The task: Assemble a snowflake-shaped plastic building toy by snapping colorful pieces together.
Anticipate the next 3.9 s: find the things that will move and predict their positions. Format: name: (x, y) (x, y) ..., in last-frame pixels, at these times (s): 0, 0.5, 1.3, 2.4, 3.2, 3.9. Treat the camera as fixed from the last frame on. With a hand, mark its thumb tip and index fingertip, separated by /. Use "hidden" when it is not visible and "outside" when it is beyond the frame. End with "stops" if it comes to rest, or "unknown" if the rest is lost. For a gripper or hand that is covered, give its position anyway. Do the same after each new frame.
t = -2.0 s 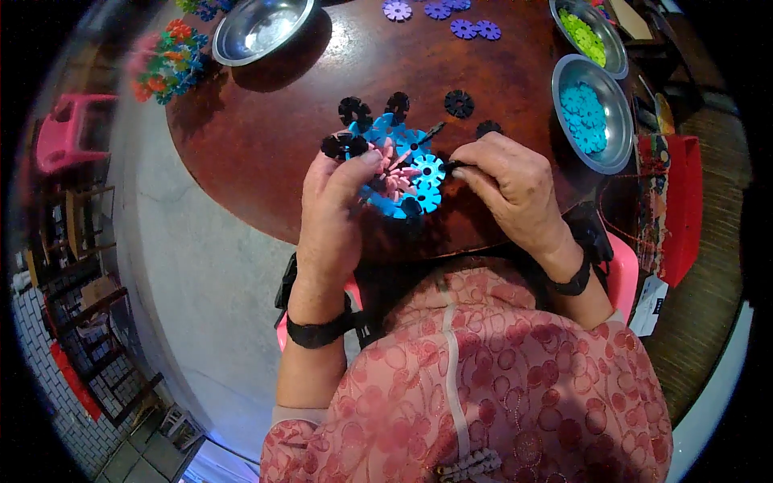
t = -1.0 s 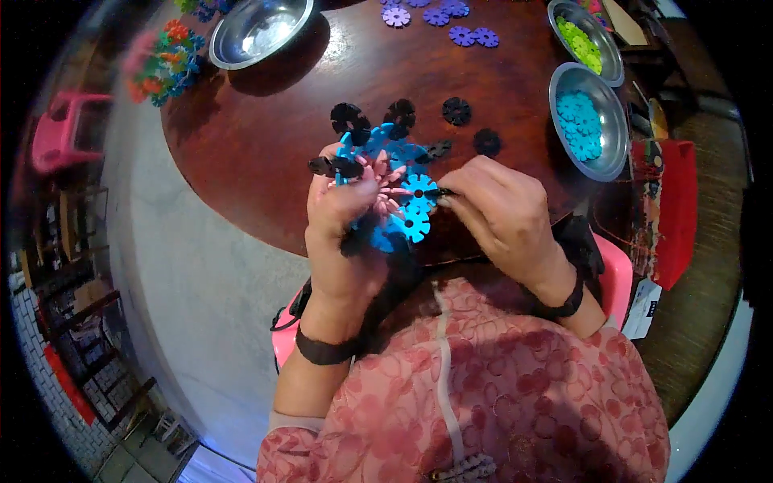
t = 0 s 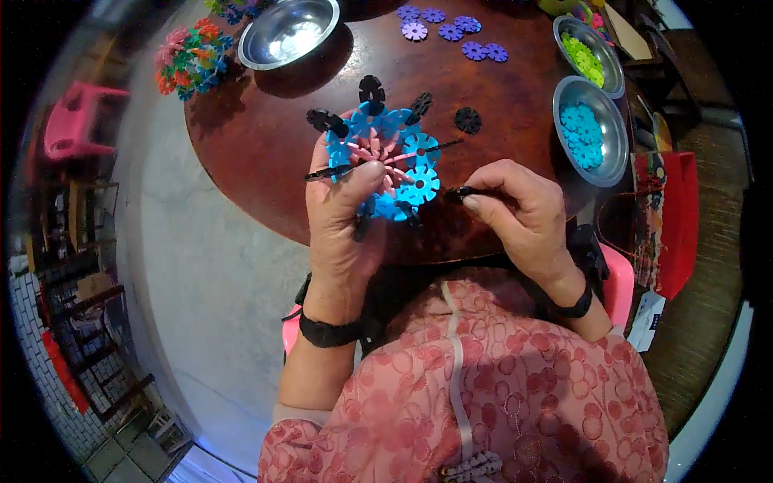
blue, pink and black snowflake assembly: (382, 162) (385, 161) (382, 166) (399, 171) (399, 146) (399, 146)
black snowflake piece: (446, 145) (445, 147) (444, 151) (463, 153) hidden hidden
black snowflake piece: (467, 120) (467, 120) (467, 120) (467, 120) (467, 120) (506, 166)
left hand: (383, 165)/(363, 121) (396, 169)/(362, 131) (385, 164)/(359, 136) (406, 171)/(380, 151) (357, 131)/(318, 101) (347, 126)/(326, 97)
right hand: (473, 199)/(473, 182) (465, 199)/(473, 187) (461, 204)/(469, 197) (465, 198)/(471, 192) (489, 131)/(498, 113) (502, 168)/(514, 147)

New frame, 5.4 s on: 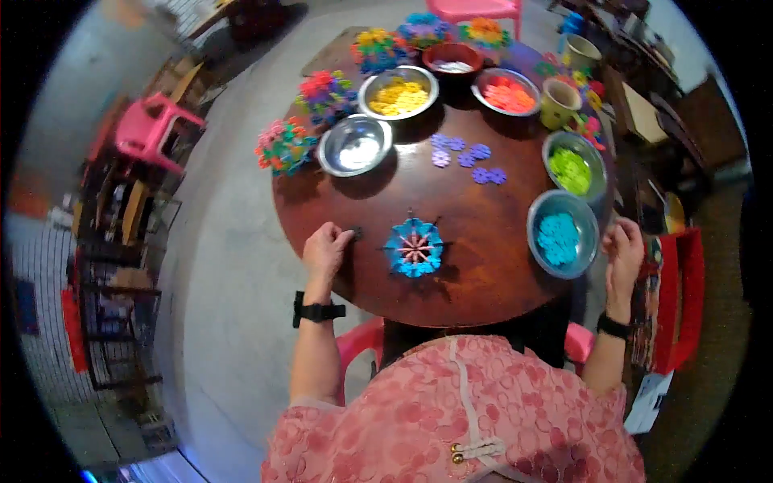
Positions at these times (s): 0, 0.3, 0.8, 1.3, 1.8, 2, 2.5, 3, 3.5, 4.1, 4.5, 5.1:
blue, pink and black snowflake assembly: (414, 248) (414, 248) (412, 249) (457, 262) (458, 260) (458, 260) (458, 260) (458, 260) (458, 260) (458, 260) (464, 258) (455, 248)
steel bowl of blue pieces: (563, 234) (563, 234) (551, 232) (529, 229) stops
steel bowl of yellow pieces: (399, 93) (399, 93) (399, 93) (399, 93) (399, 93) (399, 93) (397, 99) (418, 140) (420, 170) stops
left hand: (346, 229)/(336, 236) (329, 222)/(327, 232) (384, 241)/(379, 225) (442, 251)/(438, 228) (407, 161)/(401, 140) (395, 139)/(396, 125) (400, 137)/(402, 136) (417, 190)/(419, 183) (408, 231)/(418, 215) (440, 273)/(433, 224) (462, 299)/(474, 269) (447, 265)/(459, 258)
right hand: (616, 222)/(615, 216) (602, 220)/(601, 212) (572, 239)/(579, 214) (559, 240)/(566, 211) (559, 247)/(565, 214) (556, 254)/(555, 232) (551, 260)/(554, 234) (549, 259)/(553, 226) (552, 244)/(555, 218) (554, 240)/(552, 225) (559, 244)/(558, 228) (592, 224)/(595, 206)

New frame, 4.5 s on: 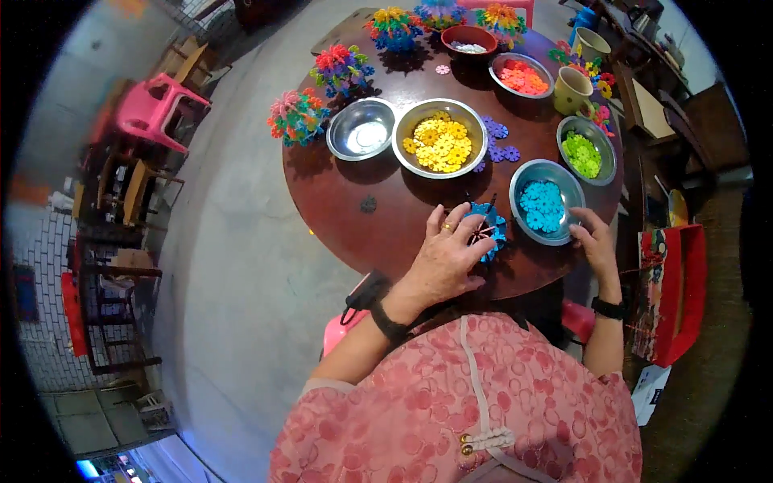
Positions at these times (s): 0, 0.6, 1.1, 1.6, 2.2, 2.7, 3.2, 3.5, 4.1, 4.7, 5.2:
blue, pink and black snowflake assembly: (481, 229) (472, 220) (464, 217) (467, 213) (463, 212) (462, 214) (460, 214) (460, 214) (462, 209) (462, 210) (468, 227)
left hand: (477, 272)/(491, 241) (463, 237)/(475, 230) (468, 231)/(474, 224) (460, 225)/(469, 219) (443, 225)/(459, 217) (445, 225)/(456, 208) (424, 202)/(423, 187) (461, 233)/(453, 211) (457, 229)/(466, 217) (459, 232)/(462, 224) (453, 230)/(460, 220)
right hand: (572, 226)/(570, 211) (605, 207)/(608, 189) (646, 104)/(636, 81) (555, 181)/(539, 158) (555, 215)/(542, 187) (558, 211)/(543, 180) (559, 207)/(541, 178) (558, 214)/(546, 181) (549, 202)/(546, 185) (542, 198)/(543, 191) (507, 213)/(505, 207)

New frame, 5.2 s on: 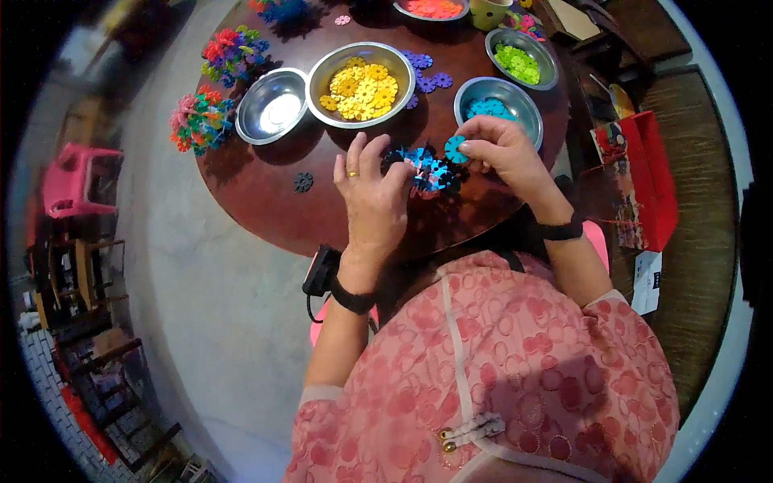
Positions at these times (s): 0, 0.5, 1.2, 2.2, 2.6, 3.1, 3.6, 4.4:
blue, pink and black snowflake assembly: (422, 170) (422, 167) (415, 173) (406, 150) (400, 150) (393, 156) (404, 156) (402, 161)
teal snowflake piece: (457, 150) (433, 156) (423, 181) (428, 168) (432, 171) (432, 173) (427, 175) (420, 177)
left hand: (406, 178)/(411, 165) (405, 173)/(394, 158) (400, 192)/(403, 193) (410, 182)/(395, 165) (404, 178)/(390, 167) (401, 181)/(386, 171) (406, 182)/(398, 177) (407, 181)/(405, 180)
right hand: (461, 141)/(457, 136) (440, 154)/(439, 145) (434, 178)/(435, 170) (440, 169)/(440, 161) (441, 171)/(442, 162) (439, 174)/(441, 164) (434, 176)/(438, 168) (427, 176)/(433, 170)

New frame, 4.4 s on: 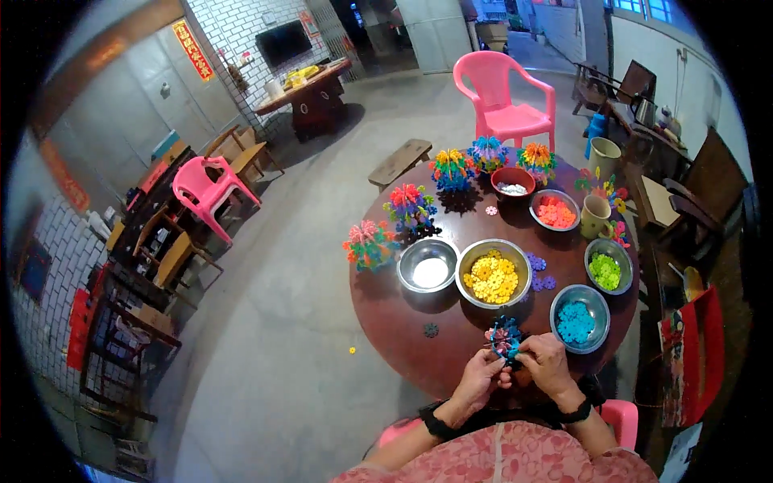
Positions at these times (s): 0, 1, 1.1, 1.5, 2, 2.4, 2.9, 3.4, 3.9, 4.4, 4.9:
teal snowflake piece: (513, 353) hidden hidden hidden hidden (511, 359) (515, 355) (511, 355) (526, 361) stops
left hand: (502, 353)/(501, 352) (505, 358)/(508, 368) (505, 358)/(508, 370) (510, 367)/(510, 381) (507, 360)/(507, 374) (503, 360)/(507, 370) (506, 358)/(510, 366) (501, 355)/(507, 356) (496, 357)/(504, 360) (500, 355)/(501, 350) (499, 353)/(499, 348)
right hand: (518, 353)/(524, 349) (520, 357)/(526, 350) (521, 358)/(527, 351) (525, 366)/(530, 359) (519, 358)/(526, 354) (563, 308)/(564, 298) (571, 306)/(574, 299) (517, 336)/(516, 328) (521, 340)/(521, 332) (524, 346)/(524, 338) (524, 349)/(524, 342)

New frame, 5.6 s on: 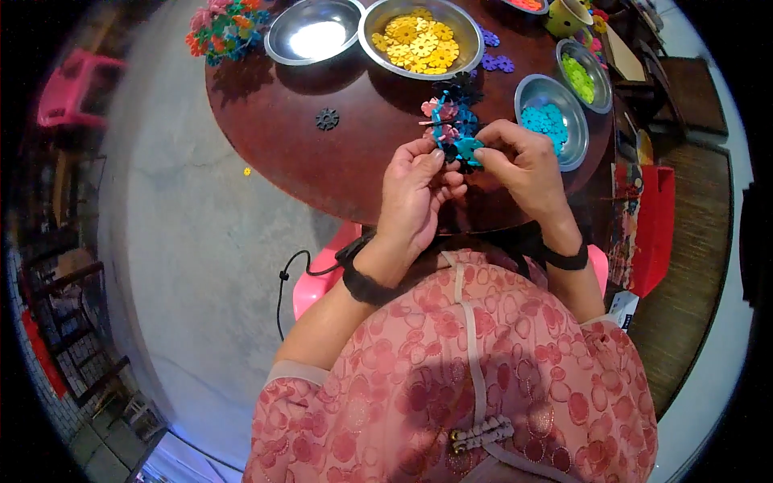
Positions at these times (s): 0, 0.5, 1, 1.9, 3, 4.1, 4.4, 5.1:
blue, pink and black snowflake assembly: (451, 122) (453, 122) (435, 117) (450, 130) (446, 134) (457, 138) (458, 138) (474, 144)
steel bowl of yellow pieces: (420, 37) (420, 37) (420, 37) (420, 37) (420, 37) (425, 39) (412, 18) (412, 18)
teal snowflake piece: (483, 162) (486, 162) (481, 140) hidden hidden (503, 160) (503, 160) hidden
teal snowflake piece: (467, 150) (477, 147) (487, 151) (479, 161) hidden (482, 178) (483, 180) (490, 194)
teal snowflake piece: hidden hidden hidden hidden hidden (471, 93) (466, 74) (479, 163)
left hand: (434, 146)/(436, 139) (447, 158)/(446, 153) (448, 154)/(444, 145) (457, 162)/(464, 172) (430, 143)/(421, 141) (441, 149)/(439, 147) (441, 151)/(440, 145) (458, 169)/(452, 162)
right hand: (481, 147)/(481, 142) (490, 150)/(490, 139) (498, 155)/(498, 144) (490, 165)/(494, 156) (481, 174)/(484, 168) (472, 83)/(477, 74) (473, 69)/(476, 56) (491, 162)/(492, 148)

